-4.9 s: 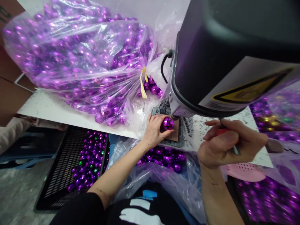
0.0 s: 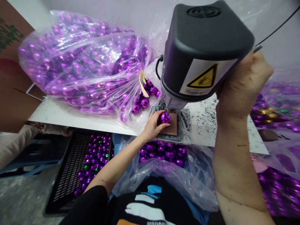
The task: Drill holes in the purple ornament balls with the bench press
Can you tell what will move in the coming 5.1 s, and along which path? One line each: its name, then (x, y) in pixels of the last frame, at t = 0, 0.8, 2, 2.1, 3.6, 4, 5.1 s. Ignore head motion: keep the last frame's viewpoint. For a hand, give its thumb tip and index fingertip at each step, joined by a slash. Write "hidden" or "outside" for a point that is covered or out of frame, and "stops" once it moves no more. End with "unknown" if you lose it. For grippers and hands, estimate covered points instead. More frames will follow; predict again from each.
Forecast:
drill press feed lever with red grip: (245, 61) (244, 63) (226, 106) (224, 107) (209, 122) (252, 66) (246, 62)
purple ornament ball: (145, 103) (145, 103) (145, 103) (145, 103) (145, 103) (145, 103) (152, 117)
left hand: (170, 123)/(165, 112) (170, 125)/(167, 113) (172, 123)/(167, 115) (172, 123)/(167, 115) (172, 123)/(166, 115) (171, 124)/(164, 114) (151, 116)/(155, 111)
right hand: (258, 42)/(222, 67) (269, 45)/(225, 65) (224, 99)/(214, 101) (221, 102)/(213, 102) (207, 121)/(201, 110) (252, 44)/(222, 75) (246, 41)/(222, 68)

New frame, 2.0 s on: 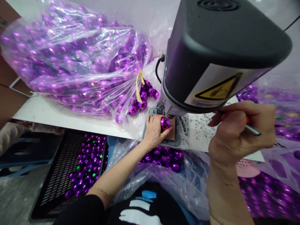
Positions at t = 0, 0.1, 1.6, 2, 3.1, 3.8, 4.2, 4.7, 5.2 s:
drill press feed lever with red grip: (233, 117) (231, 119) (211, 132) (269, 75) (259, 69) (257, 68) (257, 68) (249, 91) (218, 128)
purple ornament ball: (142, 105) (142, 105) (142, 105) (142, 105) (149, 121) (161, 122) (164, 123) stops
left hand: (170, 127)/(165, 119) (170, 127)/(165, 119) (170, 127)/(164, 119) (169, 128)/(162, 117) (148, 120)/(152, 114) (165, 127)/(161, 114) (169, 129)/(164, 118) stops
right hand: (232, 110)/(219, 111) (228, 113)/(218, 112) (209, 131)/(203, 118) (273, 49)/(230, 82) (263, 45)/(230, 74) (270, 41)/(230, 76) (267, 43)/(231, 76) (268, 73)/(233, 96) (222, 126)/(211, 116)

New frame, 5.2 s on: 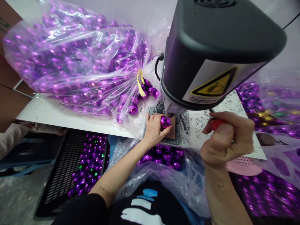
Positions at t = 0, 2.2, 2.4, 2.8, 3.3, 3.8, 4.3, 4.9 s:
drill press feed lever with red grip: (217, 125) hidden hidden (260, 64) stops
purple ornament ball: (133, 110) (135, 108) (142, 109) (144, 122) (154, 125) (158, 120) (159, 119) (165, 123)
left hand: (170, 125)/(165, 118) (137, 112)/(138, 104) (146, 112)/(143, 102) (145, 124)/(142, 112) (157, 125)/(154, 119) (164, 124)/(159, 113) (163, 121)/(158, 113) (167, 128)/(164, 116)

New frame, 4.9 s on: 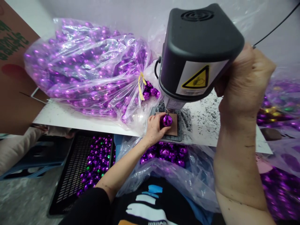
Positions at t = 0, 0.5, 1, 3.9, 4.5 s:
drill press feed lever with red grip: (241, 61) (235, 78) (212, 115) (235, 64) (235, 63)
purple ornament ball: hidden hidden hidden (153, 111) (162, 118)
left hand: (170, 126)/(166, 115) (172, 124)/(166, 115) (172, 124)/(167, 116) (154, 116)/(155, 104) (166, 123)/(162, 112)
right hand: (241, 41)/(219, 69) (242, 59)/(223, 81) (216, 112)/(205, 108) (229, 47)/(221, 73) (229, 47)/(223, 74)

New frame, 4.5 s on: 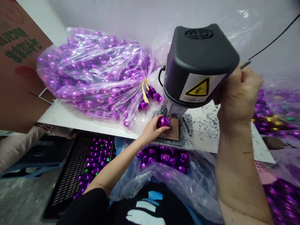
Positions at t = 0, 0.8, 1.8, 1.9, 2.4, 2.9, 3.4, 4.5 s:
drill press feed lever with red grip: (234, 74) (234, 87) (217, 124) (216, 124) (211, 125) (199, 126) (238, 80) hidden
left hand: (168, 127)/(164, 117) (173, 130)/(169, 119) (173, 129)/(169, 119) (173, 129)/(169, 119) (173, 129)/(169, 120) (173, 129)/(169, 119) (172, 129)/(165, 117) (143, 118)/(147, 113)
right hand: (228, 60)/(223, 83) (229, 76)/(221, 91) (207, 121)/(207, 113) (206, 122)/(207, 113) (202, 123)/(205, 114) (196, 126)/(198, 120) (242, 59)/(221, 83) unknown

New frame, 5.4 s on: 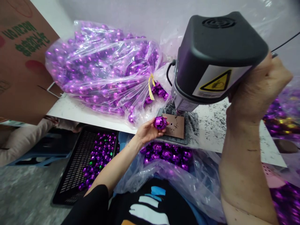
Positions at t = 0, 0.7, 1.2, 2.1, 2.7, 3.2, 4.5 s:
drill press feed lever with red grip: (258, 69) (259, 69) (259, 68) (235, 114) (221, 123) (207, 124) (257, 68)
purple ornament ball: (160, 123) (165, 124) (171, 122) (175, 122) (175, 122) (174, 122) hidden
left hand: (157, 117)/(167, 119) (167, 126)/(167, 115) (177, 127)/(172, 116) (178, 127)/(175, 117) (178, 127)/(174, 118) (178, 126)/(173, 118) (150, 100)/(153, 95)
right hand: (260, 47)/(236, 73) (265, 39)/(240, 72) (267, 40)/(239, 71) (232, 109)/(224, 106) (212, 123)/(218, 112) (204, 127)/(208, 117) (265, 46)/(238, 76)

